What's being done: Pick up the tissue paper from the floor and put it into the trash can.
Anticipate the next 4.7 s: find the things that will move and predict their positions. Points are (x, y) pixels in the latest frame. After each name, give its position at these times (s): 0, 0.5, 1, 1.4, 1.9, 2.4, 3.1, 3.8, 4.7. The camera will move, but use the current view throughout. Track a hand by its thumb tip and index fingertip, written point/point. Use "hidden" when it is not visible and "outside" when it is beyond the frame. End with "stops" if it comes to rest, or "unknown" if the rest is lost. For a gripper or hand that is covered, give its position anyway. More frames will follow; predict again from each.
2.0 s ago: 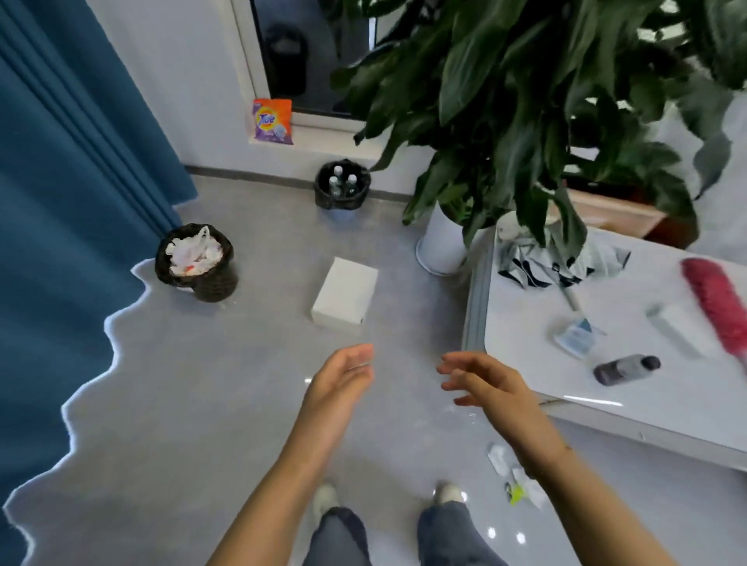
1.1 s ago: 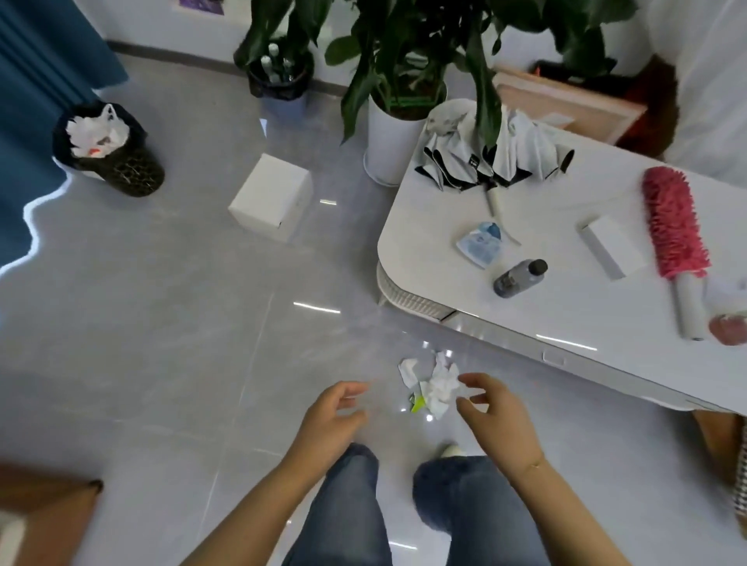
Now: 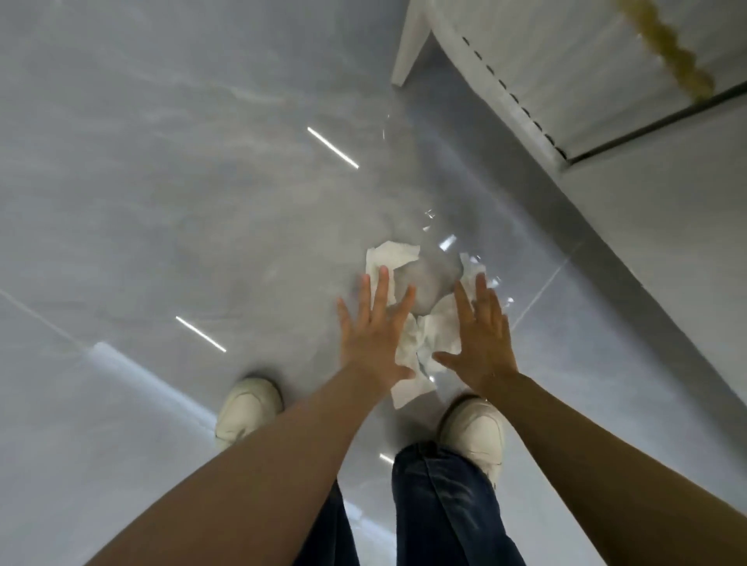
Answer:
crumpled white tissues: (423, 329) (404, 367) outside hidden hidden hidden hidden hidden hidden
left hand: (422, 365)/(406, 280) (352, 351)/(359, 363) unknown
right hand: (424, 344)/(460, 280) (447, 361)/(451, 344) unknown

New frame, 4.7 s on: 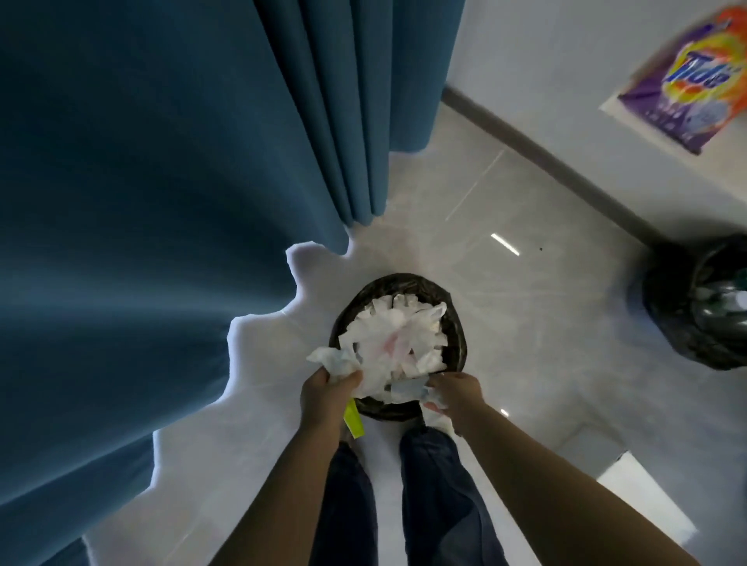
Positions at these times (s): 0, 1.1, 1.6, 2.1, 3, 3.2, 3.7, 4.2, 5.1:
crumpled white tissues: (383, 376) (402, 350) (406, 354) (400, 350) (400, 350) (400, 350) (400, 350) (400, 350) hidden
lime green wrapper strip: (353, 419) (361, 360) (339, 370) (339, 370) (404, 382) (505, 338) stops
black trash can with paper waste: (398, 344) (398, 344) (398, 344) (398, 344) (398, 344) (398, 344) (398, 342) (495, 308) (494, 307)
left hand: (360, 373)/(353, 362) (385, 371)/(361, 314) (395, 371)/(408, 351) (320, 391)/(309, 374) (390, 382)/(387, 375) (379, 376)/(374, 369) (357, 375)/(352, 358) (441, 330)/(439, 323) unknown
right hand: (427, 386)/(430, 381) (439, 364)/(443, 348) (424, 385)/(418, 343) (414, 387)/(411, 352) (454, 391)/(454, 378) (466, 399)/(463, 388) (429, 390)/(431, 390) (512, 372)/(512, 366) unknown

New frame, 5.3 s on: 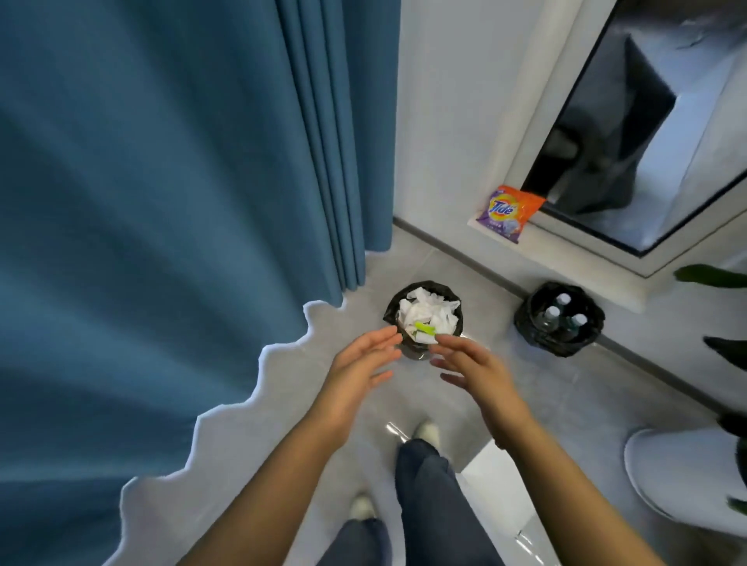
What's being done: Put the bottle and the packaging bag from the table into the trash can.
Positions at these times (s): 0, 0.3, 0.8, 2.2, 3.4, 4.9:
left hand: (392, 349)/(399, 330) (441, 521)/(448, 471) outside outside outside outside
right hand: (445, 354)/(433, 341) (528, 491)/(501, 457) outside unknown

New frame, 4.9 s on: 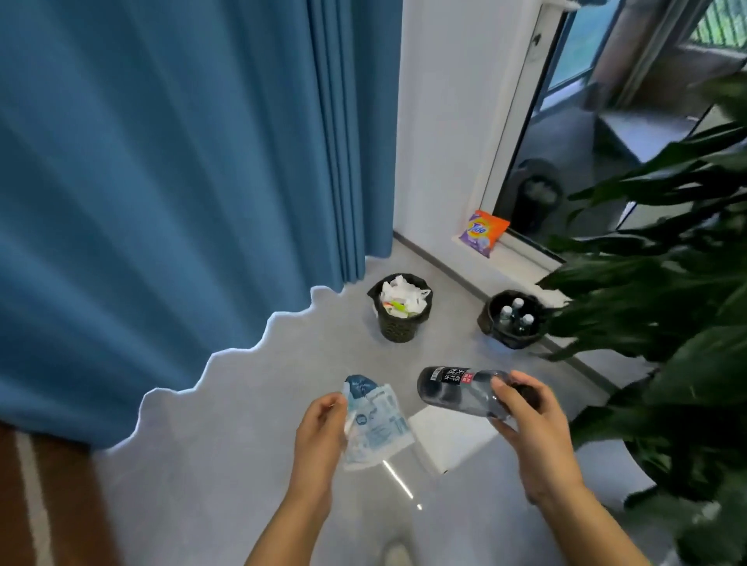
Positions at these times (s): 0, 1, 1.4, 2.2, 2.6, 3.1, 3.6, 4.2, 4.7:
black trash can with paper waste: (400, 306) (400, 306) (400, 306) (400, 306) (400, 306) (400, 306) (400, 306) (401, 307) (425, 299)
gray bottle with black cap: (476, 392) (491, 252) (518, 285) (510, 330) stops
blue and white packaging bag: (373, 422) (435, 209) (484, 224) (502, 271) (517, 282) (475, 272) (403, 285) (401, 292) (428, 275)
left hand: (345, 398)/(352, 399) (431, 191)/(433, 195) (479, 212)/(479, 216) (499, 261)/(497, 265) (509, 271)/(507, 276) (445, 269)/(444, 269) (380, 289)/(374, 286) (375, 294)/(377, 299) (400, 288)/(401, 290)
right hand: (495, 382)/(505, 374) (499, 224)/(506, 227) (533, 259)/(538, 266) (521, 290)/(521, 296) (521, 282)/(521, 286) (478, 273)/(478, 273) (407, 297)/(403, 286) (398, 301)/(396, 293) (431, 286)/(431, 282)

